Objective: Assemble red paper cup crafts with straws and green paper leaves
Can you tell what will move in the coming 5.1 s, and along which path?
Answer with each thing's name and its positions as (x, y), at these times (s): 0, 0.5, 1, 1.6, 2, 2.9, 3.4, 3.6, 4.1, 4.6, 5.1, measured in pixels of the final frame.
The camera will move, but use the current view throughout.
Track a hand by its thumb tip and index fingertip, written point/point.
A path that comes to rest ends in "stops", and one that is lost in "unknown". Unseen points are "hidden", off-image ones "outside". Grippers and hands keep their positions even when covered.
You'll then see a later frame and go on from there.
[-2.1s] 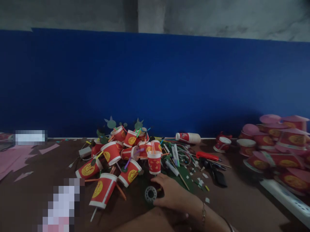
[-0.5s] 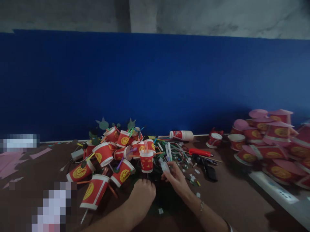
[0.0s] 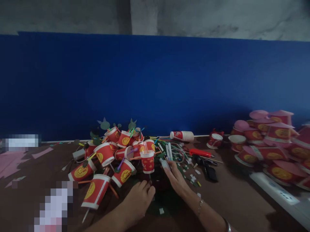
small tape roll: (166, 166) (164, 171) (167, 167) (167, 169) (159, 186) (162, 189) (162, 190) (164, 189) (164, 180) (163, 191) (163, 191)
left hand: (147, 199)/(153, 191) (148, 203)/(153, 195) (149, 206)/(153, 202) (159, 203)/(154, 180) (159, 203)/(155, 176) (160, 213)/(156, 177) (160, 211)/(155, 176) (160, 211)/(155, 177) (157, 208)/(156, 184) (156, 208)/(156, 182) (145, 187)/(152, 181)
right hand: (165, 168)/(166, 166) (165, 173)/(164, 170) (168, 168)/(165, 167) (165, 173)/(166, 168) (165, 193)/(158, 182) (170, 199)/(161, 186) (168, 200)/(160, 185) (170, 198)/(162, 184) (167, 188)/(163, 179) (168, 202)/(160, 184) (175, 150)/(174, 151)

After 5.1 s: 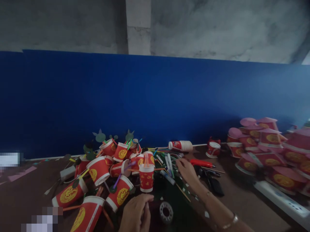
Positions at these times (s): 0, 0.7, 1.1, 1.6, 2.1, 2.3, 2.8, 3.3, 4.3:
white marker with green end: (167, 163) (175, 154) (175, 152) (177, 151) (175, 152) (186, 158) (177, 190) (173, 200) (164, 210)
left hand: (145, 208)/(153, 200) (146, 216)/(157, 215) (148, 215)/(158, 214) (151, 218)/(160, 217) (155, 216)/(161, 204) (158, 222)/(159, 198) outside/(178, 227) outside outside
right hand: (175, 161)/(174, 163) (173, 156)/(171, 156) (174, 155)/(173, 159) (177, 156)/(174, 158) (174, 157)/(174, 155) (178, 153)/(180, 156) (168, 190)/(166, 190) (169, 205)/(160, 198) (156, 208)/(163, 213)

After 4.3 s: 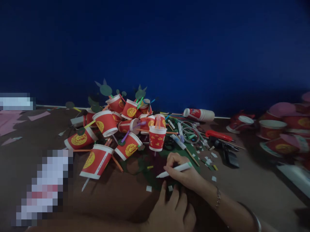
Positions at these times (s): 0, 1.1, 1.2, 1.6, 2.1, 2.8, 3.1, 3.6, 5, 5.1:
white marker with green end: (174, 170) (175, 172) (176, 172) (177, 171) (179, 171) (181, 168) (181, 168) (182, 167) (188, 158) (182, 163)
right hand: (165, 166)/(171, 171) (166, 168)/(173, 174) (167, 168)/(174, 174) (168, 168)/(176, 173) (170, 167)/(178, 172) (172, 165)/(180, 170) (172, 165)/(181, 170) (173, 164)/(181, 169) (178, 151)/(180, 159) (173, 158)/(175, 164)

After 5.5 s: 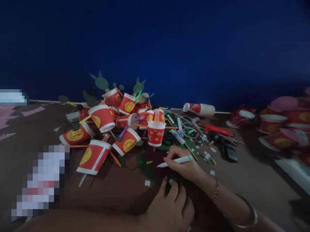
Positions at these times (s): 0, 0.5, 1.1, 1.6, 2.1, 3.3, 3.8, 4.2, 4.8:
white marker with green end: (175, 162) (173, 162) (176, 161) (176, 162) (177, 158) (203, 124) (203, 128) stops
white marker with purple end: (180, 127) (180, 127) (180, 127) (180, 127) (180, 127) (180, 127) (179, 117) (181, 117) (190, 111)
left hand: (191, 214)/(189, 196) (192, 215)/(189, 197) (190, 214)/(189, 197) (191, 215)/(189, 196) (190, 209)/(187, 196) (187, 198)/(185, 196) (187, 197)/(186, 197) (188, 197)/(186, 196) (190, 201)/(186, 195)
right hand: (165, 158)/(171, 163) (164, 159)/(169, 164) (167, 157)/(173, 164) (166, 159)/(172, 165) (168, 153)/(170, 159) (190, 128)/(185, 126) (181, 122)/(177, 127) (182, 123)/(179, 127) (184, 120)/(181, 120)

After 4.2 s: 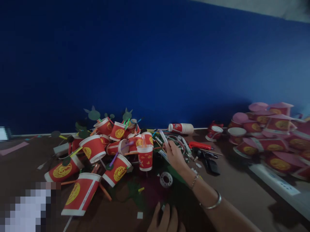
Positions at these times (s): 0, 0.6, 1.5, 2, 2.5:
white marker with purple end: (164, 139) (170, 133) (159, 182) stops
left hand: (181, 223)/(180, 223) (184, 228)/(180, 222) outside/(182, 223) stops
right hand: (166, 144)/(165, 147) (167, 141)/(165, 141) (151, 181)/(159, 185) (150, 183)/(158, 186) (152, 180)/(160, 184)

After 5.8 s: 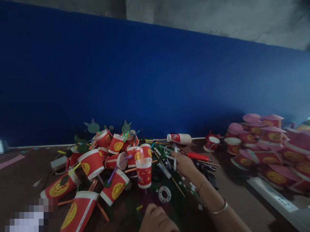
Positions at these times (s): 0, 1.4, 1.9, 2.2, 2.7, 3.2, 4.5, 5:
white marker with green end: hidden (161, 203) (170, 155) (180, 165) stops
white marker with purple end: (175, 159) (174, 205) (178, 155) (186, 152) (160, 198) (164, 194) stops
right hand: (178, 163)/(172, 159) (162, 208)/(164, 211) (174, 154)/(171, 150) (178, 145)/(175, 145) (148, 200)/(148, 203) (150, 194)/(156, 197) (153, 193)/(159, 198) (155, 192)/(160, 197)

